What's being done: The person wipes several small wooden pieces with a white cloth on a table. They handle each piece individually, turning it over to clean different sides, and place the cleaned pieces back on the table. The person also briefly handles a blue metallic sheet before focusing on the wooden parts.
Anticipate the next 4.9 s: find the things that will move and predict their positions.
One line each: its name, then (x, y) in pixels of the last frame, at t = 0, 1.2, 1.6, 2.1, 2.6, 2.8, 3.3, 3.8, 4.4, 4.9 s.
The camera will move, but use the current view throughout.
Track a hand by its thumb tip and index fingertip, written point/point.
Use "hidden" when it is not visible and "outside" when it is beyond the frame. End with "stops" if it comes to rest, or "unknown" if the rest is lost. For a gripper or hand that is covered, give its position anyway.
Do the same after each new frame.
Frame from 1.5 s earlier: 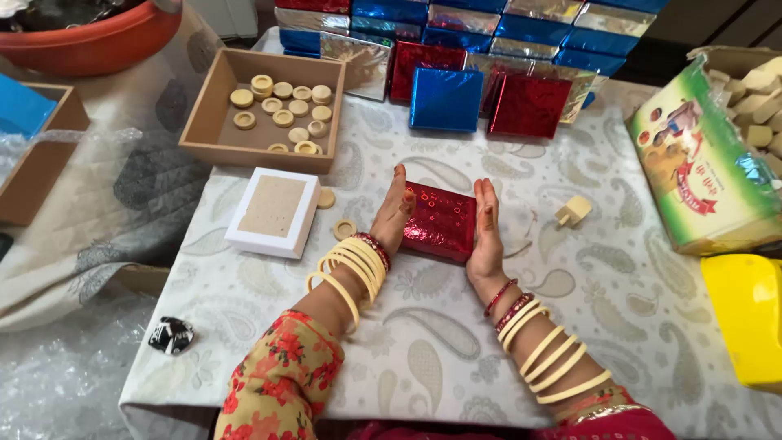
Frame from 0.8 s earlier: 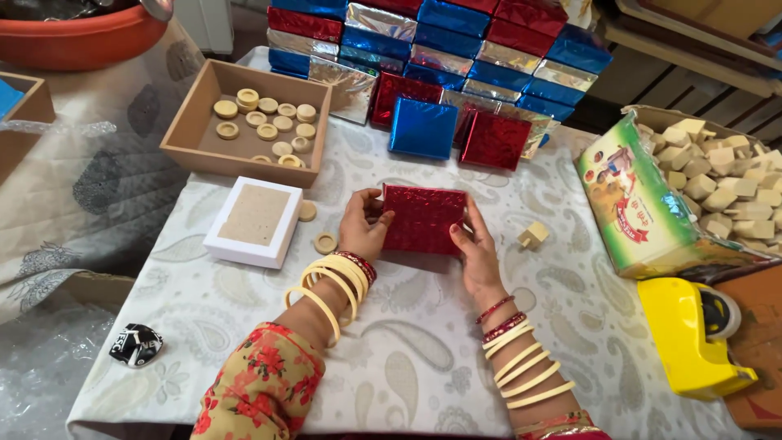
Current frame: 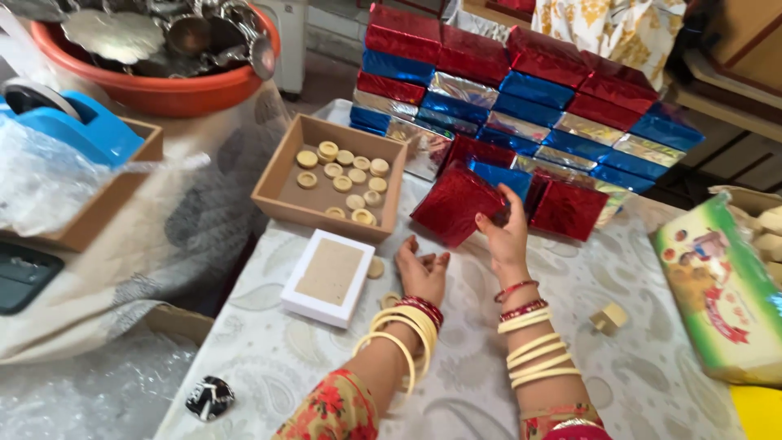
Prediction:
red foil-wrapped box: (457, 205) (421, 174) stops
blue foil-wrapped box: (503, 180) (487, 194) (486, 199) (493, 188) (503, 188) (497, 188) stops
red foil-wrapped box: (567, 210) (567, 210) (567, 210) (567, 210) (567, 210) (574, 210) (562, 217) (580, 200) (568, 211) (566, 204)
left hand: (446, 256)/(413, 236) (448, 266)/(435, 247) (446, 266)/(436, 250) (450, 269)/(440, 252) (450, 269)/(441, 253) (448, 270)/(439, 254) (444, 270)/(437, 255) (444, 270)/(439, 255) (435, 270)/(430, 254) (436, 272)/(437, 260)
right hand: (478, 215)/(497, 185) (492, 226)/(510, 170) (491, 212)/(515, 175) (512, 195)/(522, 190) (518, 195)/(554, 174) (548, 210)/(582, 184) (568, 229)/(595, 186) (597, 210)/(615, 202) (577, 233)/(597, 219) (574, 246)/(573, 241)

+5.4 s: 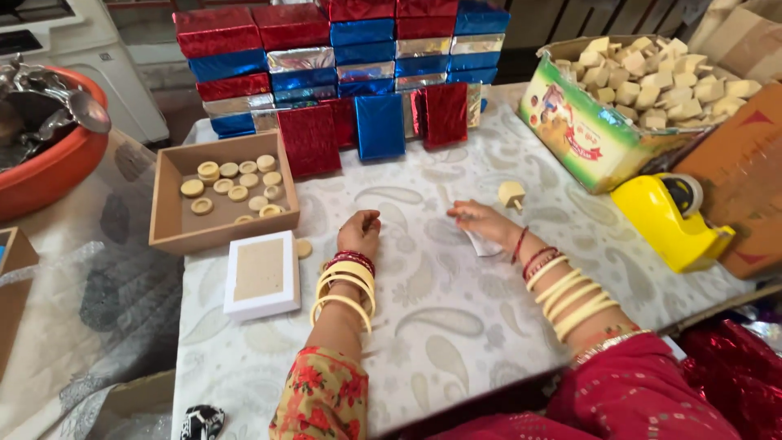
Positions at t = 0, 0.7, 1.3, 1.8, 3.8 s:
blue metallic foil sheet: hidden hidden (756, 335) outside hidden
purple and silver foil sheet: hidden hidden (770, 303) outside hidden
left hand: (377, 220)/(375, 213) (385, 224)/(386, 219) (385, 226)/(386, 221) (392, 227)/(392, 220) (426, 229)/(427, 227)
right hand: (458, 223)/(450, 215) (565, 240)/(578, 222) (760, 345)/outside outside unknown

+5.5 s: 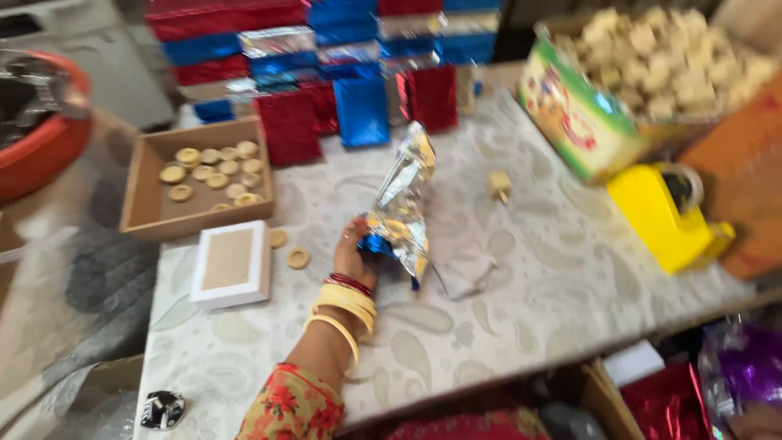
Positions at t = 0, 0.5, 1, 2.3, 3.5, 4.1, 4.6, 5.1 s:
blue metallic foil sheet: (401, 208) (367, 155) (387, 203) (395, 170) (388, 195) (382, 242) (385, 252) (387, 254)
left hand: (357, 222)/(361, 215) (361, 207)/(357, 195) (402, 265)/(418, 245) (330, 216)/(310, 198) (356, 218)/(346, 193) (366, 250)/(363, 214) (387, 262)/(383, 227) (392, 263)/(399, 231)

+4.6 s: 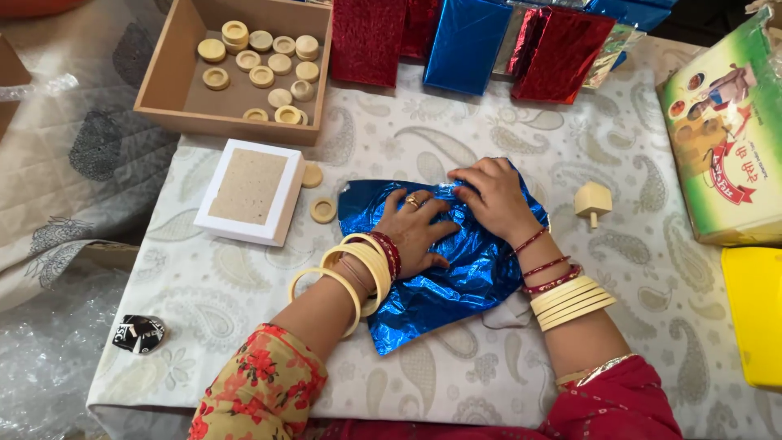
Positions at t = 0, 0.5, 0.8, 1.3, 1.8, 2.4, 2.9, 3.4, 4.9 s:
blue metallic foil sheet: (446, 254) (447, 258) (444, 253) (430, 228) (433, 215) (437, 210) (445, 197) (447, 202) (424, 246)
left hand: (444, 268)/(455, 226) (449, 272)/(471, 237) (450, 273)/(471, 236) (426, 245)/(436, 195) (425, 258)/(410, 170) (417, 240)/(388, 155) (459, 255)/(441, 190) (450, 264)/(423, 187) (473, 291)/(468, 236)
right hand: (455, 190)/(451, 174) (463, 176)/(464, 177) (476, 165)/(477, 158) (456, 209)/(457, 162) (415, 224)/(416, 170) (466, 194)/(477, 152) (450, 206)/(447, 161) (465, 195)/(472, 159) (470, 204)/(470, 199)

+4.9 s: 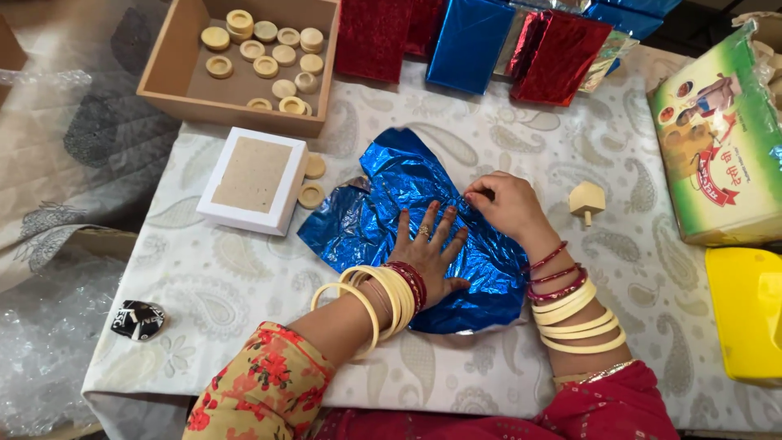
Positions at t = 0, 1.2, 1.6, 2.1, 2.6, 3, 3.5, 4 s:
blue metallic foil sheet: (422, 238) (444, 239) (422, 236) (445, 236) (423, 231) (421, 233) (412, 231) (425, 238)
left hand: (469, 283)/(465, 230) (471, 282)/(469, 227) (471, 282)/(468, 218) (468, 287)/(441, 201) stops
right hand: (468, 199)/(468, 194) (480, 187)/(485, 183) (458, 193)/(463, 190) (466, 182)/(472, 180) (459, 196)/(470, 189) (463, 193)/(470, 183) (467, 195)/(469, 191) (471, 207)/(484, 193)

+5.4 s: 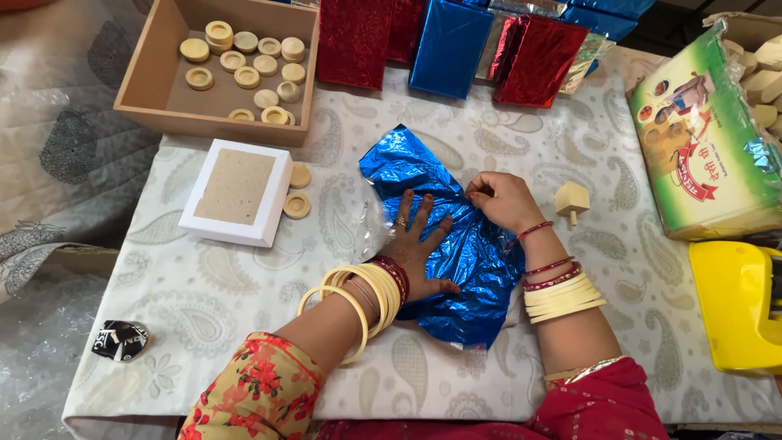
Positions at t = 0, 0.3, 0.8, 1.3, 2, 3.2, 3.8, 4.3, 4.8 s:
blue metallic foil sheet: (442, 238) (444, 242) (441, 241) (442, 239) (417, 207) (382, 163) (385, 169) stops
left hand: (459, 292)/(451, 217) (457, 294)/(449, 218) (456, 292)/(451, 219) (450, 301)/(444, 206) (398, 216)/(401, 176) (439, 261)/(451, 227) (440, 264)/(454, 231) (439, 264)/(449, 218) (438, 263)/(445, 220)
right hand: (471, 198)/(469, 194) (481, 185)/(479, 186) (471, 194)/(470, 195) (513, 167)/(504, 162) (476, 192)/(481, 180) (454, 217)/(458, 209) (476, 176)/(476, 179) (541, 155)/(544, 155) (526, 173)/(516, 154)

